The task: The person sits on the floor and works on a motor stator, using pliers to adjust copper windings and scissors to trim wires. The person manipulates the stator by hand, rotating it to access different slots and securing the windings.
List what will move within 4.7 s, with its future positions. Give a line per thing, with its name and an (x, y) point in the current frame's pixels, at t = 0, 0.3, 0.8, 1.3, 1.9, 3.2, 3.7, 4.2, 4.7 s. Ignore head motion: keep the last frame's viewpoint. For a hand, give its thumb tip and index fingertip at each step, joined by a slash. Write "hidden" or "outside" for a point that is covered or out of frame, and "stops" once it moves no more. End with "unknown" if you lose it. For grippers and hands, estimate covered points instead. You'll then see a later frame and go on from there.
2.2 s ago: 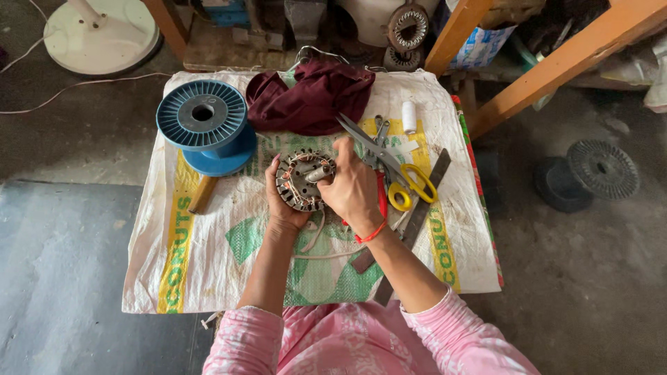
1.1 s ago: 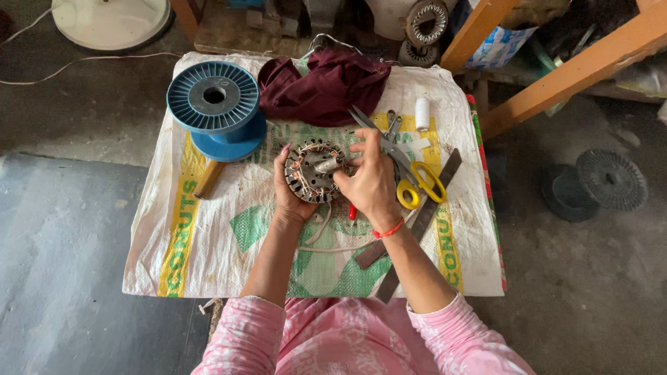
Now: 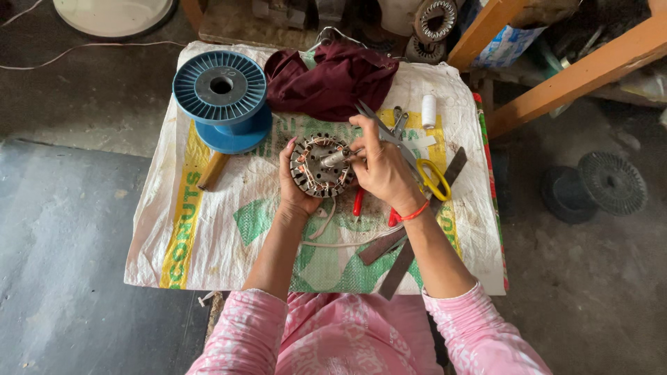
right hand: (353, 155)/(355, 120) (345, 165)/(361, 124) (340, 161)/(358, 127) (340, 166)/(355, 124) (355, 155)/(364, 120) (344, 163)/(357, 121) (363, 152)/(383, 123) (374, 160)/(372, 151) (371, 160)/(368, 151)

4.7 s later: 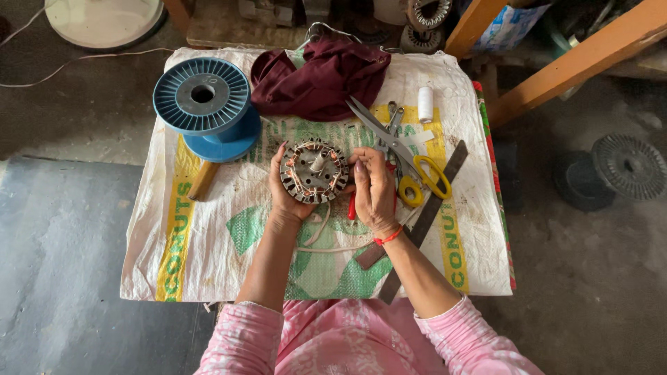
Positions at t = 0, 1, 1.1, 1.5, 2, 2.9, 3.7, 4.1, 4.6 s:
right hand: (360, 162)/(356, 152) (341, 167)/(346, 149) (342, 167)/(348, 149) (345, 168)/(349, 148) (339, 156)/(346, 136) (349, 159)/(349, 136) (443, 140)/(444, 130) (408, 127)/(408, 121) (394, 129)/(386, 123)

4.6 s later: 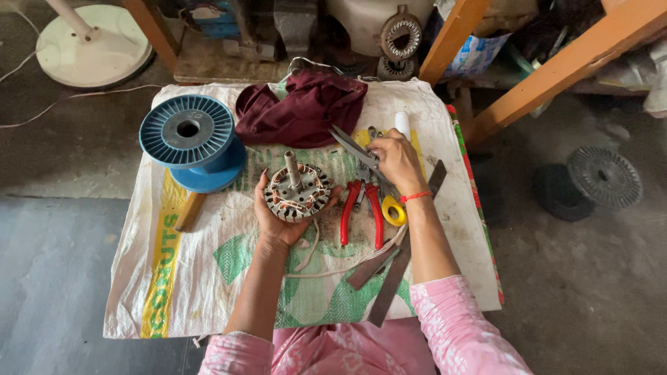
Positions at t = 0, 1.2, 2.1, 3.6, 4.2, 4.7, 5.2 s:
yellow-handled scissors: (379, 172) (378, 172) (381, 186) (380, 192) stops
thin white insulation strip: hidden hidden hidden (387, 106) (376, 156) (369, 191) (369, 188)
right hand: (376, 151)/(369, 145) (369, 146)/(381, 148) (373, 170)/(374, 167) (384, 108)/(383, 95) (318, 182)/(326, 184) (311, 188)/(320, 190) (311, 187)/(319, 190)

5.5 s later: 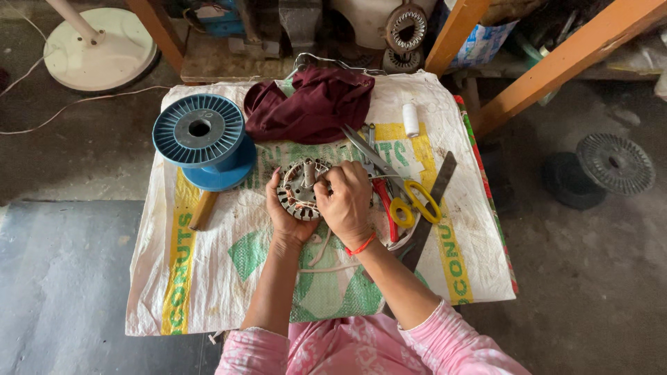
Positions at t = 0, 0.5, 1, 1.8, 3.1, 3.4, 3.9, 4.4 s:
thin white insulation strip: (378, 177) (379, 179) (384, 177) (375, 178) (376, 158) stops
right hand: (323, 178)/(330, 182) (325, 175)/(333, 180) (323, 179)/(326, 163) (323, 173)/(327, 174) (361, 153)/(354, 146) (360, 155)/(353, 152) stops

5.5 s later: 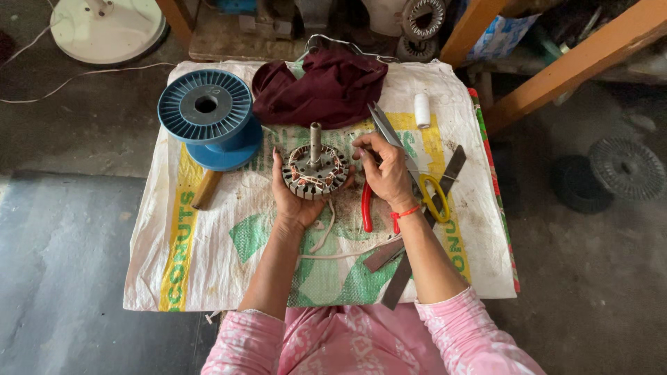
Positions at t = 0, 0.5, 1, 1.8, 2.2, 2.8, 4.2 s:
motor stator with copper windings: (315, 170) (317, 170) (322, 172) (330, 171) (325, 171) (317, 176) (319, 179)
thin white insulation strip: (381, 157) (382, 158) (382, 157) (390, 158) (405, 169) (402, 176) hidden
left hand: (273, 153)/(325, 146) (274, 154)/(321, 148) (289, 158)/(322, 149) (300, 162)/(316, 149) (287, 163)/(316, 151) (272, 155)/(320, 149) (281, 157)/(319, 151)
right hand: (361, 150)/(356, 144) (361, 150)/(355, 146) (366, 140)/(369, 127) (377, 146)/(367, 138) (347, 156)/(353, 151) (353, 180)/(357, 153) (335, 214)/(337, 191)

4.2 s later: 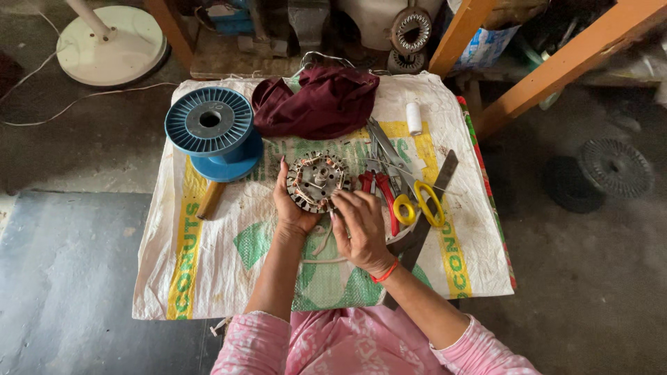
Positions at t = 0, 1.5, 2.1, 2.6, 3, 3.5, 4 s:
motor stator with copper windings: (318, 182) (320, 184) (321, 183) (323, 183) (325, 186) (330, 187) (333, 186)
thin white insulation strip: hidden hidden hidden (399, 160) (396, 162) (402, 168) (414, 177)
left hand: (282, 162)/(318, 156) (288, 164)/(320, 158) (289, 161)/(322, 155) (289, 162)/(324, 156) (294, 172)/(320, 160) (301, 171)/(331, 154) (303, 168)/(334, 154)
right hand: (334, 213)/(335, 191) (340, 171)/(320, 151) (335, 178)/(321, 152) (378, 143)/(380, 130) (373, 148)/(372, 137) (364, 152)/(366, 149) (353, 167)/(352, 152)

